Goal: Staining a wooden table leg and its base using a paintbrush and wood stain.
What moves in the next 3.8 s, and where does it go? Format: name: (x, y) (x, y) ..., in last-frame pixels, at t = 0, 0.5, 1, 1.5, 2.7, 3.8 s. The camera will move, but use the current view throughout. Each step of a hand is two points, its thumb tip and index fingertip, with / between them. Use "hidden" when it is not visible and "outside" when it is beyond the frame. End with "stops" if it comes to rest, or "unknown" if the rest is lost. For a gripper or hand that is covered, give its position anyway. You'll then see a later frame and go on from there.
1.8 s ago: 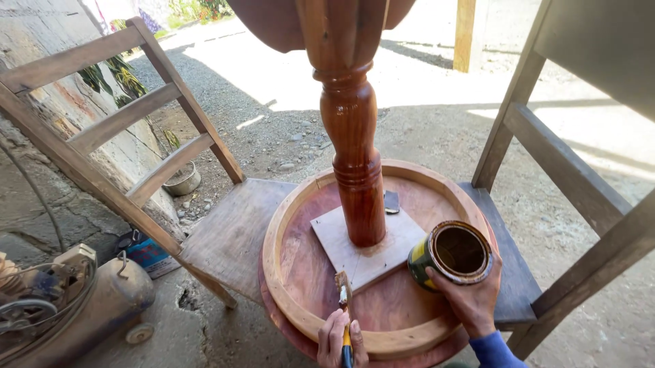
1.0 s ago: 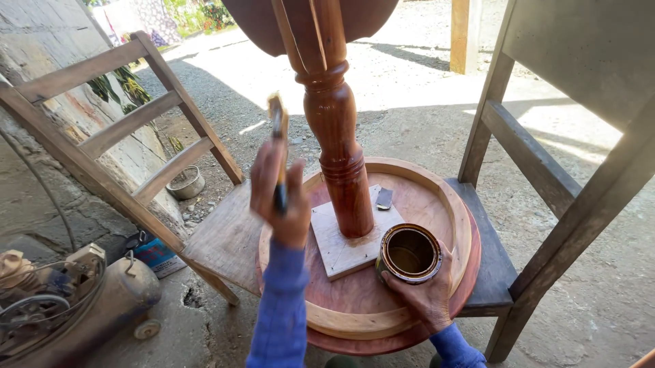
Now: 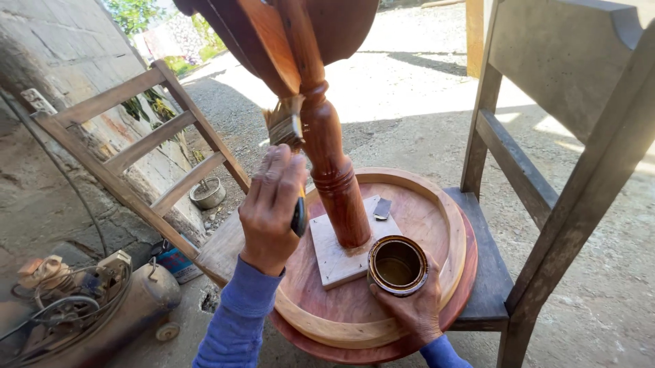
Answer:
paintbrush with yellow and black handle: (292, 158) (296, 145) (199, 92) (295, 210) (275, 281) (399, 281)
open can of wood stain: (397, 267) (396, 267) (396, 268) (398, 265) (357, 281) (381, 260)
left hand: (295, 166)/(291, 152) (302, 163)/(306, 148) (232, 133)/(232, 120) (310, 232)/(301, 225) (281, 281)/(274, 276) (398, 288)/(396, 279)
right hand: (375, 285)/(422, 249) (375, 286)/(422, 249) (375, 287)/(421, 249) (375, 287)/(421, 248) (350, 319)/(377, 262) (372, 300)/(405, 252)

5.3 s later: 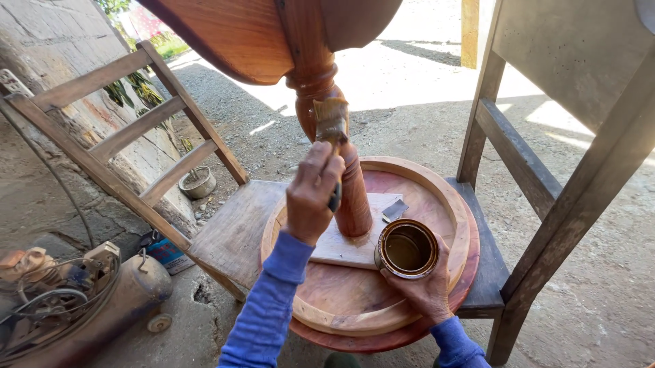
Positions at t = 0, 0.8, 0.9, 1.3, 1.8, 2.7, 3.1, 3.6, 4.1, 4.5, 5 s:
paintbrush with yellow and black handle: (333, 148) (339, 180) (351, 187) (367, 129) (352, 111) (379, 86) (404, 70) outside outside (423, 38) outside
left hand: (340, 174)/(336, 163) (344, 195)/(349, 180) (358, 203)/(360, 187) (389, 144)/(379, 137) (369, 116)/(363, 112) (403, 99)/(400, 89) (422, 99)/(417, 91) outside outside (483, 34)/(483, 24) outside

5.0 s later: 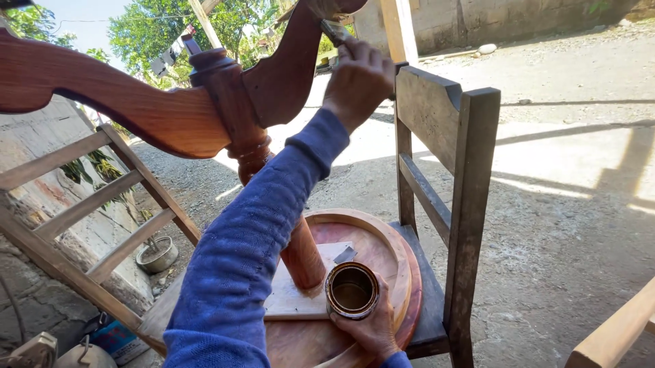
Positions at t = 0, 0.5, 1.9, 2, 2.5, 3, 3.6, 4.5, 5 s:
paintbrush with yellow and black handle: (350, 46) hidden (180, 194) (211, 191) (210, 201) (250, 357) (222, 331) (280, 261) (312, 270)
open can of wood stain: (351, 291) (362, 292) (342, 302) (343, 302) (341, 302) (339, 306) (298, 320) (364, 269) (360, 261)
right hand: (334, 314)/(374, 269) (336, 315)/(375, 271) (328, 327)/(364, 282) (327, 326)/(364, 282) (328, 323)/(361, 282) (324, 330)/(360, 285) (278, 345)/(318, 298) (342, 287)/(385, 255) (343, 278)/(384, 248)

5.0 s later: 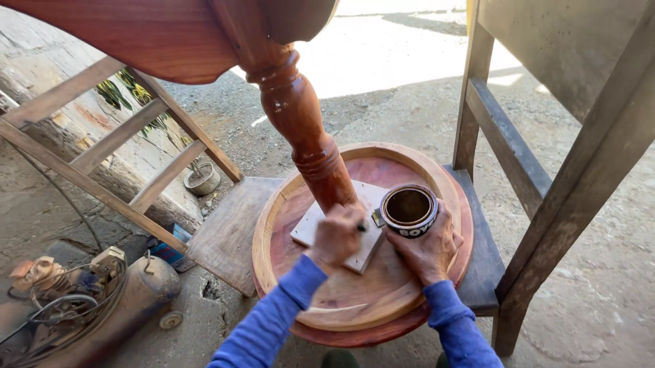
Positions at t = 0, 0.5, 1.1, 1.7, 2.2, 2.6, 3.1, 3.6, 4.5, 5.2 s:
paintbrush with yellow and black handle: (353, 220) (310, 149) (260, 179) (359, 56) (229, 96) (343, 58) (300, 286) (280, 269) (331, 280) (348, 265)
open can of wood stain: (408, 213) (412, 214) (412, 215) (413, 214) (412, 219) (412, 218) (402, 222) (379, 242) (359, 256) (372, 255)
left hand: (358, 222)/(362, 215) (325, 171)/(324, 158) (268, 180)/(260, 175) (377, 64)/(375, 55) (254, 96)/(250, 92) (360, 74)/(362, 59) (313, 293)/(299, 281) (282, 272)/(276, 264) (337, 289)/(333, 274) (361, 259)/(359, 262)
right hand: (387, 229)/(438, 199) (389, 232)/(441, 199) (389, 234)/(440, 199) (390, 236)/(440, 200) (390, 236)/(438, 201) (389, 237)/(436, 201) (383, 237)/(426, 205) (369, 266)/(401, 216) (352, 284)/(377, 239) (357, 275)/(391, 236)

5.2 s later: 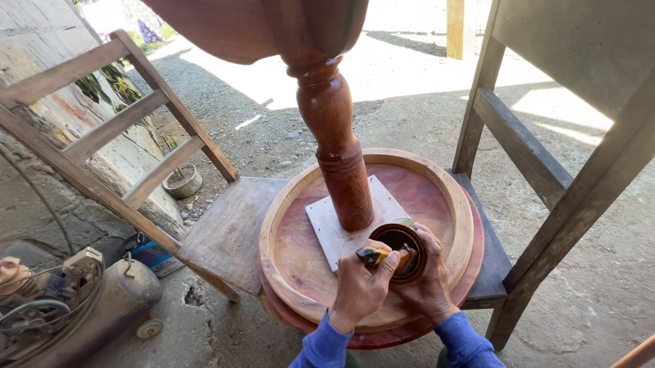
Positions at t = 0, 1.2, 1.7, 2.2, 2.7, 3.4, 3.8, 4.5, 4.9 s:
paintbrush with yellow and black handle: (383, 259) (360, 160) (344, 111) (390, 70) (363, 64) (364, 98) (380, 140) (334, 197) (349, 202)
open can of wood stain: (399, 250) (428, 240) (430, 241) (433, 238) (432, 238) (429, 243) (437, 240) (424, 246) (420, 241)
left hand: (397, 253)/(393, 256) (374, 176)/(365, 161) (365, 127)/(356, 111) (413, 72)/(396, 75) (394, 73)/(388, 62) (386, 105)/(381, 95) (403, 154)/(398, 147) (340, 210)/(333, 198) (361, 207)/(355, 200)
right hand: (381, 271)/(422, 230) (401, 258)/(455, 221) (405, 257)/(459, 221) (407, 258)/(462, 219) (409, 256)/(464, 219) (405, 260)/(459, 223) (409, 261)/(467, 226) (399, 267)/(452, 228) (400, 264)/(452, 229)

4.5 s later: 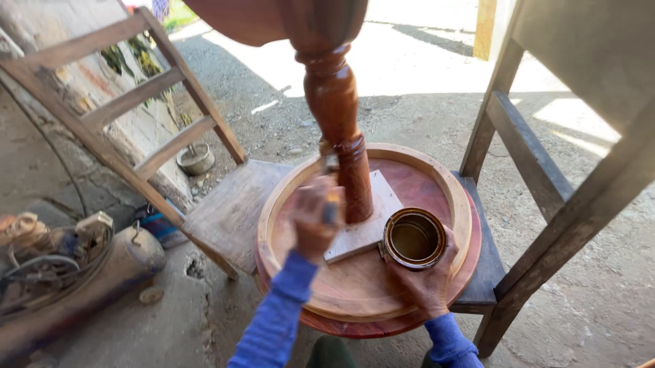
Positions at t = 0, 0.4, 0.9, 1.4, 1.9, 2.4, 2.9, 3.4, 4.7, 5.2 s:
paintbrush with yellow and black handle: (330, 182) (344, 188) (312, 199) (341, 215) (328, 196) (307, 192) (297, 177) (318, 180) (308, 261) (272, 242)
open can of wood stain: (413, 240) (410, 235) (408, 236) (404, 233) (404, 235) (403, 233) (401, 233) (403, 235) (388, 238) (402, 232)
left hand: (334, 195)/(329, 183) (355, 195)/(349, 187) (312, 208)/(306, 203) (350, 234)/(349, 221) (336, 208)/(333, 193) (310, 202)/(307, 190) (302, 190)/(302, 179) (322, 198)/(323, 190) (318, 266)/(308, 259) (268, 244)/(268, 237)
right hand: (387, 258)/(442, 226) (388, 255)/(443, 227) (385, 253)/(438, 226) (383, 252)/(436, 224) (382, 253)/(434, 224) (382, 250)/(432, 221) (381, 251)/(432, 219) (385, 253)/(435, 222) (366, 257)/(416, 230) (382, 251)/(434, 219)

